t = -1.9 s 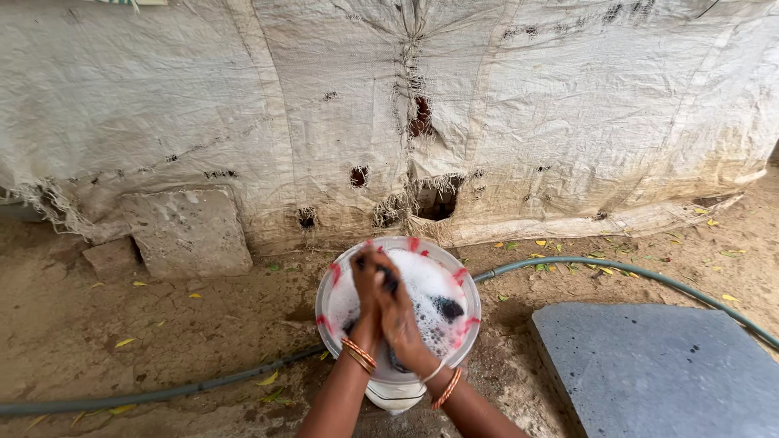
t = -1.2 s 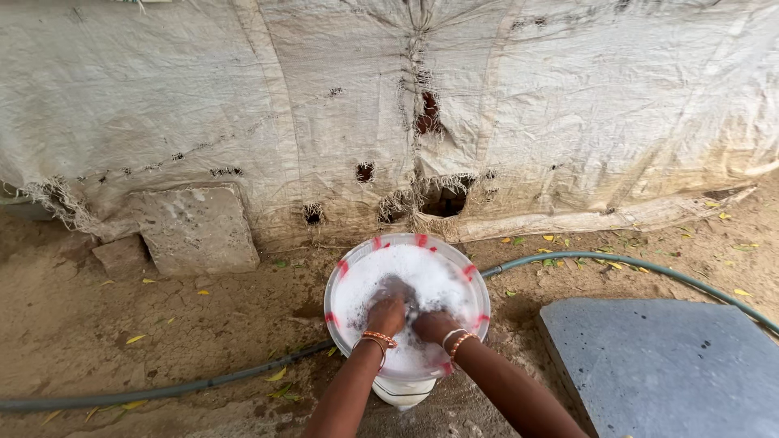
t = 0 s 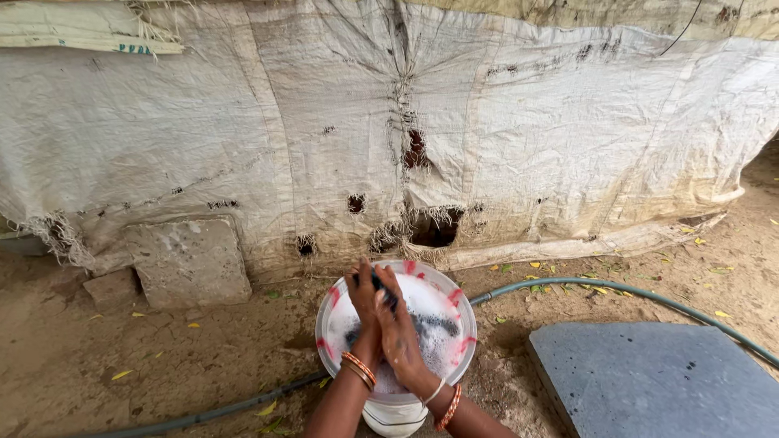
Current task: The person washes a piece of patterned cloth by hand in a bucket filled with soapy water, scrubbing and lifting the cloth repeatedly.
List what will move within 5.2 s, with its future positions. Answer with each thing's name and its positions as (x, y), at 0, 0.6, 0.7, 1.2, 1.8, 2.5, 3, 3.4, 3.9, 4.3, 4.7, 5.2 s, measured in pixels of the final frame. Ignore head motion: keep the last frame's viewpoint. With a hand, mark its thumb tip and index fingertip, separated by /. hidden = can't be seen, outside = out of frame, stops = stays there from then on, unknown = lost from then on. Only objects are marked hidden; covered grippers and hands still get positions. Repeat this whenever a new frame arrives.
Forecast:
dark patterned cloth: (385, 302) (400, 321) (398, 320) (407, 325) (397, 312) (412, 288) (393, 312) (400, 313) (394, 337) (401, 348) (405, 310) (393, 315)
left hand: (367, 264)/(373, 267) (390, 339)/(389, 308) (390, 343)/(383, 314) (380, 317)/(365, 295) (376, 270)/(384, 282) (396, 279)/(401, 292) (378, 274)/(388, 291) (375, 278)/(386, 288) (403, 312)/(379, 294) (382, 337)/(379, 325) (391, 274)/(379, 259) (393, 262)/(380, 245)
right hand: (396, 327)/(385, 272) (404, 346)/(393, 306) (403, 352)/(395, 317) (439, 304)/(434, 306) (400, 282)/(398, 279) (409, 268)/(424, 263) (390, 309)/(388, 309) (416, 305)/(397, 297) (415, 326)/(417, 294) (414, 342)/(418, 335) (433, 288)/(426, 264) (372, 300)/(384, 299)

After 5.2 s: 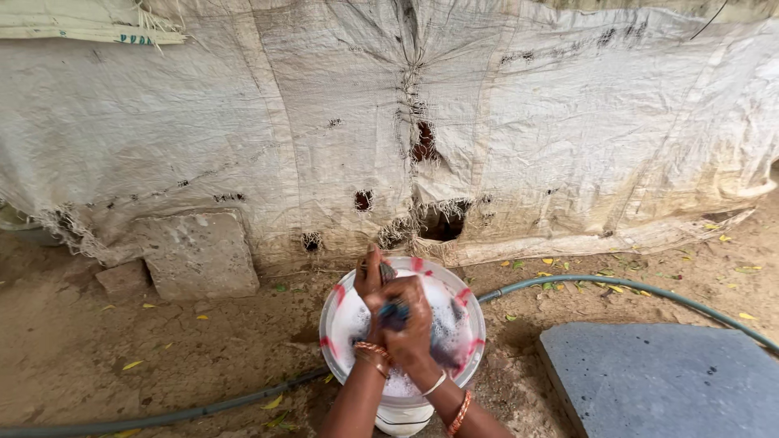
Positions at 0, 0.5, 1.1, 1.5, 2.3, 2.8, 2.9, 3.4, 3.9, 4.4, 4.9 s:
dark patterned cloth: (396, 313) (400, 294) (407, 304) (398, 307) (407, 301) (411, 333) (415, 333) (409, 316) (413, 307) (391, 284) (392, 334)
left hand: (397, 258)/(383, 240) (373, 259)/(381, 274) (392, 261)/(393, 267) (379, 263)/(386, 272) (382, 266)/(396, 276) (401, 357)/(385, 339) (403, 351)/(388, 328) (381, 308)/(378, 291) (392, 287)/(389, 287) (404, 245)/(409, 218) (391, 334)/(385, 307)
right hand: (374, 297)/(386, 297) (406, 279)/(405, 263) (398, 287)/(399, 276) (389, 287)/(399, 272) (404, 261)/(414, 254) (427, 359)/(410, 329) (434, 361)/(420, 340) (459, 284)/(441, 271) (447, 310)/(448, 295) (428, 220)/(420, 195) (392, 343)/(391, 290)

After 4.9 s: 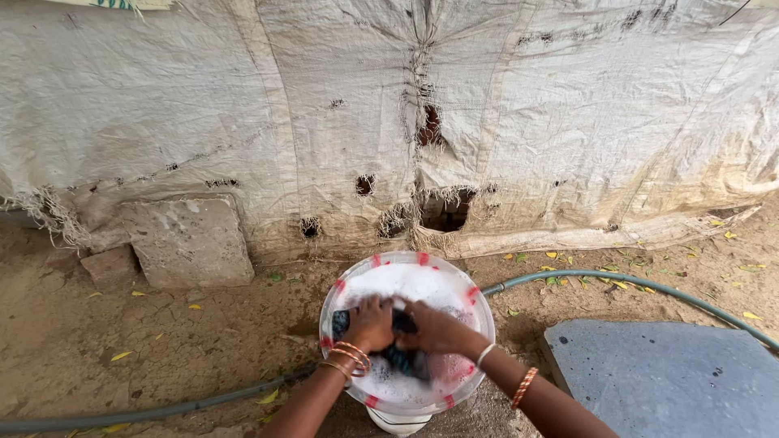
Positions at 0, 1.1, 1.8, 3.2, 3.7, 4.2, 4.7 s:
dark patterned cloth: (396, 335) (399, 333) (392, 321) (421, 319) (415, 347) (440, 313) (419, 341)
left hand: (393, 333)/(387, 305) (377, 253)/(390, 249) (360, 275)/(386, 282) (391, 270)/(406, 275) (389, 264)/(399, 270) (427, 360)/(404, 316) (355, 286)/(352, 294)
right hand: (396, 348)/(396, 290) (402, 292)/(411, 267) (376, 297)/(389, 298) (420, 247)/(425, 270) (394, 283)/(405, 290) (421, 340)/(407, 299) (432, 312)/(434, 304)

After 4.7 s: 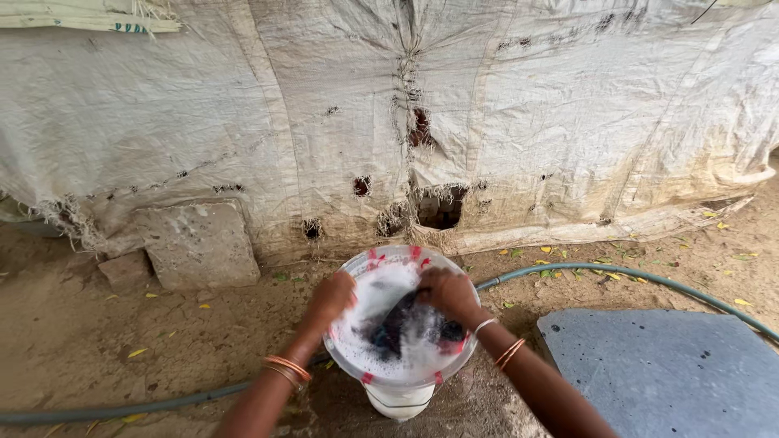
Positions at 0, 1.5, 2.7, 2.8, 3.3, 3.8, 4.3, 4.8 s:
dark patterned cloth: (408, 324) (405, 286) (400, 288) (412, 312) (408, 298) (397, 303) (403, 315) (400, 298)
left hand: (346, 274)/(344, 282) (350, 250)/(355, 250) (379, 258)/(385, 257) (373, 246)/(387, 255) (390, 272)/(405, 276) (372, 267)/(388, 270) (383, 271)/(394, 263) (358, 246)/(358, 260)
right hand: (418, 296)/(421, 289) (442, 260)/(445, 258) (410, 235)/(412, 238) (387, 267)/(386, 261) (404, 252)/(416, 257) (388, 249)/(397, 263) (389, 263)/(399, 269) (438, 244)/(441, 254)

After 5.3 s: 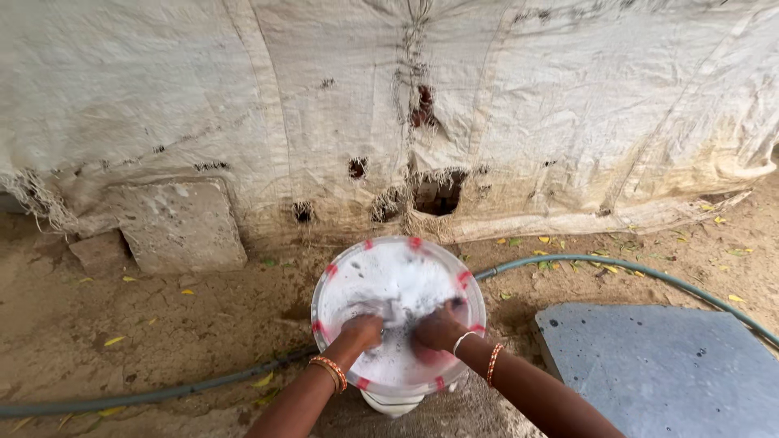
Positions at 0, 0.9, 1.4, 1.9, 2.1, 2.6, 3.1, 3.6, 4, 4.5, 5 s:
dark patterned cloth: (402, 321) (409, 301) (402, 309) (409, 296) (405, 297) (389, 306) (413, 297) (399, 318) (406, 316) (388, 323) (396, 300)
left hand: (372, 340)/(375, 325) (378, 253)/(386, 246) (395, 261)/(389, 262) (394, 360)/(390, 311) (389, 351)/(386, 327) (382, 242)/(380, 223) (399, 267)/(387, 228) (358, 241)/(378, 245) (362, 255)/(378, 253) (364, 256)/(377, 253) (359, 249)/(350, 243)
right hand: (426, 335)/(431, 329) (379, 274)/(394, 279) (407, 249)/(415, 243) (413, 356)/(403, 300) (420, 351)/(416, 332) (408, 271)/(411, 244) (448, 256)/(417, 229) (398, 275)/(390, 252) (388, 246)/(385, 237) (372, 323)/(359, 307) (442, 267)/(431, 256)

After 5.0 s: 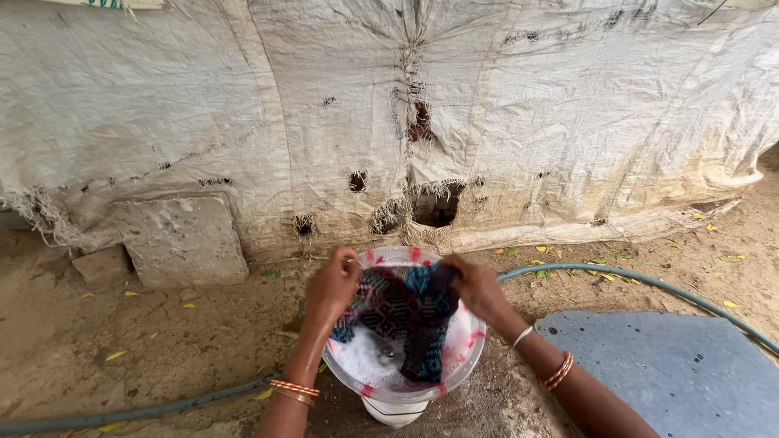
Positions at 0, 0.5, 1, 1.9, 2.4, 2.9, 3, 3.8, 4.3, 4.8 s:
dark patterned cloth: (402, 311) (383, 321) (395, 315) (397, 327) (411, 316) (388, 315) (400, 320) (401, 303) (391, 311) (398, 302)
left hand: (365, 261)/(356, 256) (398, 354)/(404, 323) (409, 312)/(384, 288) (388, 347)/(414, 301) (401, 300)/(393, 280) (376, 278)/(388, 280) (368, 277)/(389, 279) (380, 277)/(395, 279) (394, 279)/(399, 286) (388, 269)/(395, 277)
right hand: (447, 279)/(436, 268) (430, 349)/(428, 345) (413, 328)/(433, 299) (430, 338)/(416, 311) (452, 287)/(446, 273) (377, 275)/(386, 275) (361, 291)/(376, 291) (400, 257)/(408, 269) (385, 290)/(394, 292) (396, 276)/(408, 279)

